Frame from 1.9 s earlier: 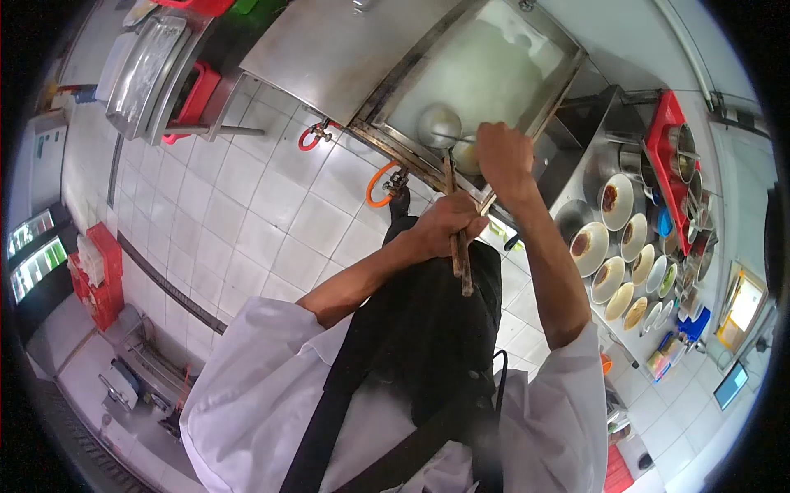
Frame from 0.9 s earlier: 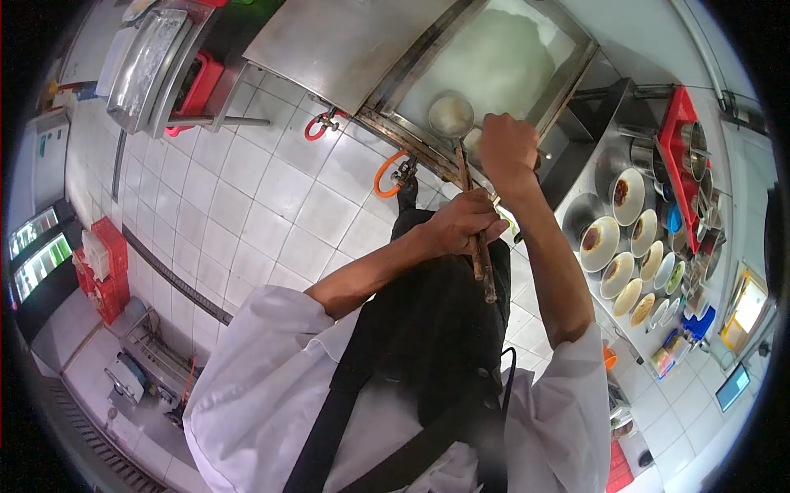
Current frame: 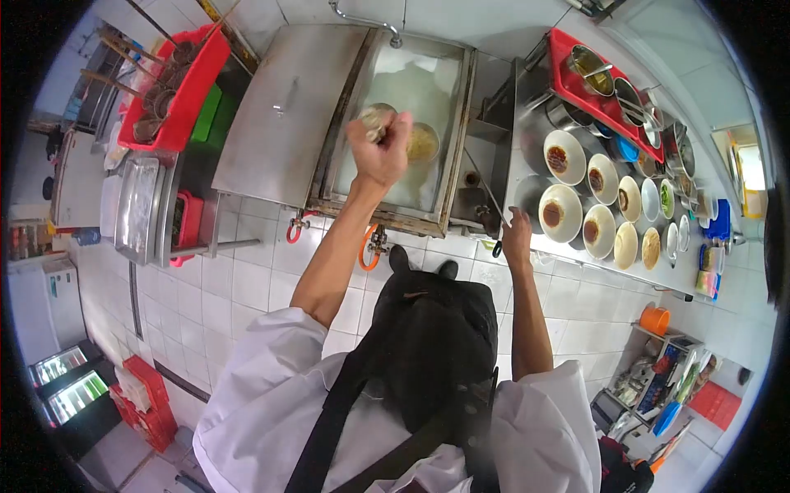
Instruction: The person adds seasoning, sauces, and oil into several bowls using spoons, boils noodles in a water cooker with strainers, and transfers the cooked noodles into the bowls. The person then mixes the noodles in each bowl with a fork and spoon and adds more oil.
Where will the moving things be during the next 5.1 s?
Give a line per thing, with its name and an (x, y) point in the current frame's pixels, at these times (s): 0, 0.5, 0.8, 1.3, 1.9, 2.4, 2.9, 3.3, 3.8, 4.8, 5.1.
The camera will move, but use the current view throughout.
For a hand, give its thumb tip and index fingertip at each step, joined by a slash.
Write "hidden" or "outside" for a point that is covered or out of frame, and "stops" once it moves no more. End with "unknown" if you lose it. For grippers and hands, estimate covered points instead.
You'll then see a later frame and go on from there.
noodle strainer with brown wooden handle: (378, 118) (427, 91) (436, 122) (354, 120) (336, 123) (339, 128) (336, 132) (338, 132) (340, 132) (371, 147) (365, 153)
noodle strainer with dark wooden handle: (418, 142) (475, 107) (486, 138) (401, 114) (362, 115) (364, 119) (359, 122) (361, 120) (364, 120) (415, 120) (409, 126)
left hand: (409, 107)/(394, 138) (409, 70)/(411, 103) (451, 116)/(439, 147) (425, 244)/(400, 210) (372, 240)/(371, 246) (373, 246)/(375, 248) (375, 248)/(374, 245) (373, 248)/(370, 241) (372, 249)/(371, 240) (359, 245)/(365, 252) (370, 193)/(390, 203)
right hand: (505, 221)/(511, 205) (506, 249)/(513, 237) (496, 199)/(450, 208) (396, 143)/(409, 152) (388, 128)/(384, 137) (390, 140)/(384, 147) (385, 142)/(380, 150) (385, 142)/(382, 151) (388, 142)/(385, 152) (397, 161)/(402, 171) (395, 163)/(402, 174)

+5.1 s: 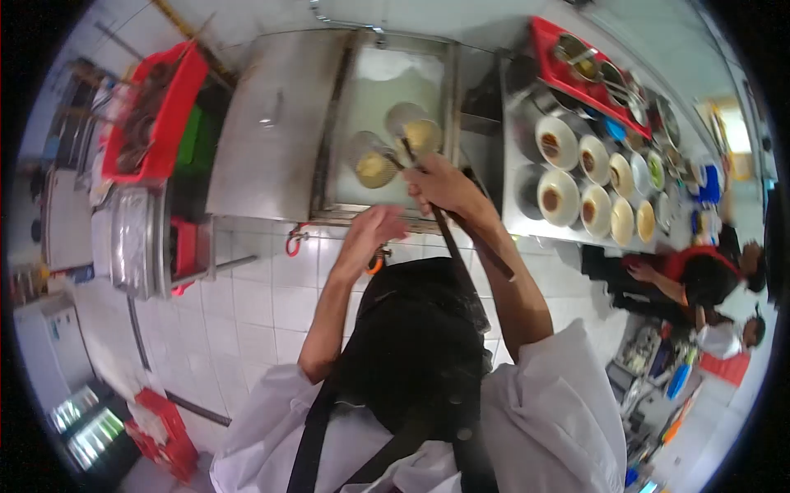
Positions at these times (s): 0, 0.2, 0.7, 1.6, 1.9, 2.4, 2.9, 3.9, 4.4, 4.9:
noodle strainer with brown wooden handle: (372, 160) (363, 159) (393, 123) (401, 125) (374, 113) (399, 130) (419, 149) (371, 160) (333, 176) (353, 144)
noodle strainer with dark wooden handle: (413, 129) (410, 133) (435, 120) (436, 101) (568, 60) (437, 114) (585, 133) (570, 59) (104, 148) hidden
left hand: (382, 200)/(401, 208) (398, 155)/(411, 166) (395, 141)/(402, 152) (398, 105)/(391, 109) (402, 39)/(404, 58) (404, 134)/(400, 147) (402, 162)/(394, 176) (394, 182)/(393, 190) (380, 166)/(387, 178) (433, 139)/(446, 149)
right hand: (404, 168)/(411, 178) (399, 167)/(406, 179) (419, 141)/(417, 157) (464, 92)/(455, 99) (558, 39)/(532, 45) (447, 126)/(443, 136) (543, 173)/(536, 170) (559, 160)/(553, 140) (139, 110)/(141, 125) (473, 169)/(471, 148)

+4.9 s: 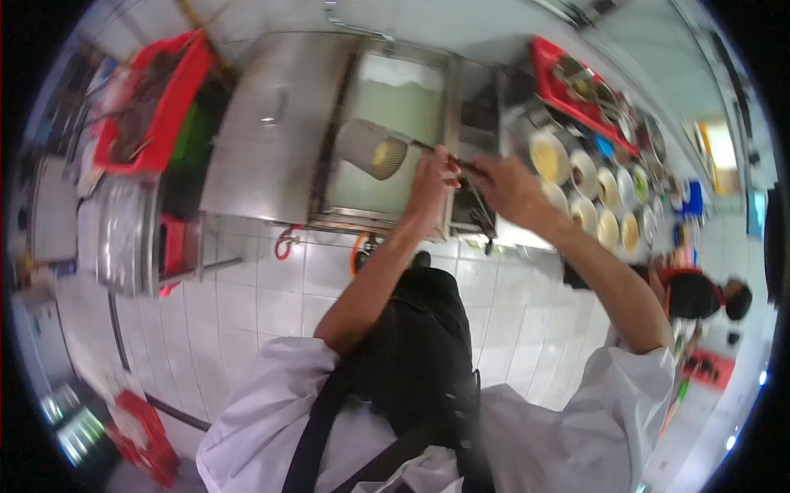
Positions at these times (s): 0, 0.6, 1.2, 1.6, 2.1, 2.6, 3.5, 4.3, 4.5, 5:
noodle strainer with brown wooden handle: (372, 149) (574, 201) (593, 191) (250, 11) (123, 103) (142, 122) hidden hidden hidden hidden
metal fork: hidden hidden hidden hidden hidden hidden (584, 174) (560, 165) (559, 168) (556, 156)
left hand: (444, 149)/(454, 160) (341, 289)/(339, 302) (341, 360)/(342, 368) (316, 328)/(321, 337) (307, 357)/(316, 363) (324, 303)/(326, 316) (419, 320)/(417, 325) (421, 311)/(416, 320) (428, 288)/(418, 291) (533, 148)/(523, 150)
right hand: (482, 180)/(480, 160) (538, 272)/(541, 269) (553, 271)/(550, 266) (365, 80)/(363, 80) (145, 159)/(153, 157) (525, 133)/(513, 129) (602, 182)/(597, 176) (565, 168)/(564, 167) (564, 169)/(566, 168) (563, 154)/(564, 153)

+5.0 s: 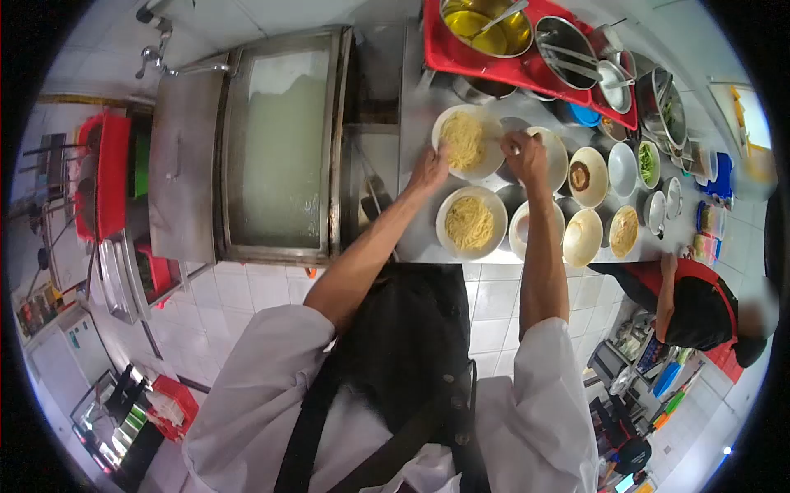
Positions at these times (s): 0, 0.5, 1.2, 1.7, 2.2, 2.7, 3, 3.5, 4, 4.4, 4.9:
white mixing bowl: (468, 142) (510, 170) (593, 274) (611, 269) (626, 236) (635, 220) (642, 220) (649, 213) (651, 214) stops
metal fork: (494, 139) (541, 184) (609, 284) (635, 281) (642, 250) (661, 237) (647, 229) (663, 231) (662, 222) (660, 223) (679, 240)
left hand: (445, 139)/(440, 138) (473, 141)/(480, 135) (574, 252)/(574, 234) (598, 247)/(596, 233) (614, 208)/(612, 198) (624, 194)/(619, 184) (634, 195)/(628, 186) (639, 188)/(633, 182) (639, 190)/(635, 184) (646, 197)/(640, 187) (645, 194)/(639, 189)
right hand: (503, 137)/(507, 134) (553, 195)/(558, 188) (615, 280)/(617, 280) (641, 285)/(642, 283) (648, 254)/(648, 253) (669, 246)/(671, 245) (655, 234)/(657, 232) (670, 232)/(671, 233) (669, 225)/(666, 226) (665, 227)/(667, 226) (688, 245)/(690, 245)

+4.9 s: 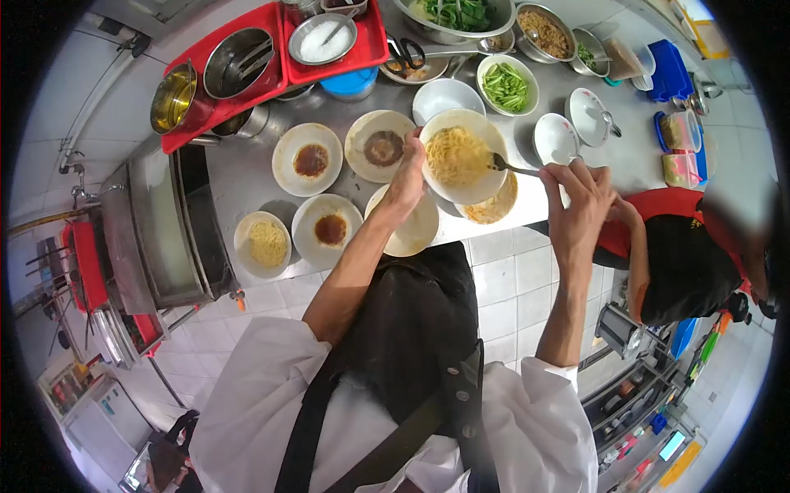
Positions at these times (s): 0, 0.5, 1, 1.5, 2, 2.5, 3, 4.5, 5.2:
white mixing bowl: (462, 157) (476, 159) (469, 159) (469, 157) (475, 159) (491, 154) (585, 111) (409, 156) (243, 167)
metal fork: (516, 169) (520, 168) (521, 163) (520, 170) (522, 165) (541, 166) (621, 127) (580, 172) (261, 244)
left hand: (415, 130)/(436, 127) (429, 132)/(445, 125) (422, 133)/(439, 125) (427, 131)/(439, 124) (430, 130)/(445, 128) (452, 123)/(462, 118) (592, 75)/(575, 74) (349, 140)/(369, 131) (211, 177)/(218, 171)
right hand: (545, 171)/(551, 169) (530, 166)/(536, 165) (536, 164)/(541, 163) (536, 168)/(540, 168) (533, 167)/(535, 168) (560, 168)/(562, 166) (635, 136)/(635, 139) (586, 199)/(583, 197) (269, 231)/(270, 226)

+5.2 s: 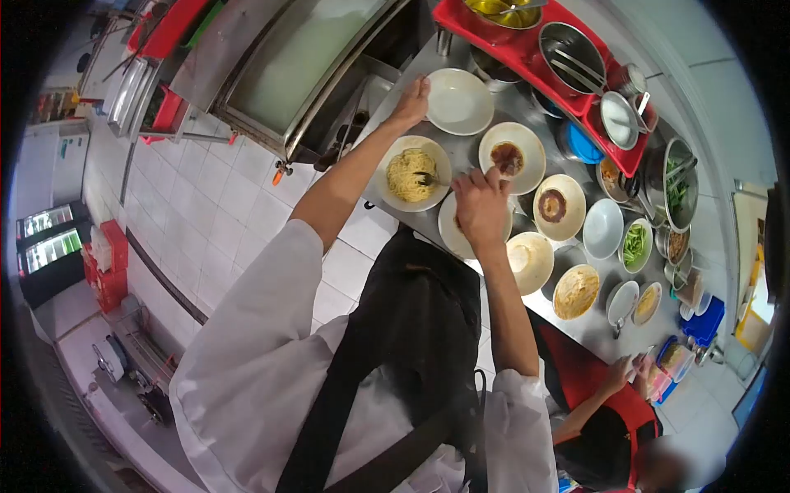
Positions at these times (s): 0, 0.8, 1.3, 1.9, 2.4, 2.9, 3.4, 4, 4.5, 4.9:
white mixing bowl: (413, 174) (416, 168) (465, 181) (487, 189) (496, 186) (502, 186) (519, 193) (521, 199) (542, 216) (531, 208)
metal fork: (438, 182) (447, 170) (523, 197) (511, 201) (531, 206) (548, 213) (551, 213) (566, 231) (571, 240) (574, 247)
left hand: (425, 75)/(423, 74) (371, 154)/(386, 158) (418, 158)/(432, 154) (445, 162)/(456, 156) (450, 157)/(462, 152) (464, 155)/(475, 152) (485, 160)/(491, 160) (489, 166)/(498, 167) (514, 178)/(523, 176) (502, 170)/(511, 172)
right hand: (460, 183)/(463, 179) (466, 172)/(473, 164) (548, 204)/(548, 205) (521, 204)/(524, 205) (543, 205)/(548, 201) (567, 221)/(571, 217) (562, 214)/(565, 213) (588, 247)/(592, 246) (581, 245)/(581, 247) (597, 263)/(599, 263)

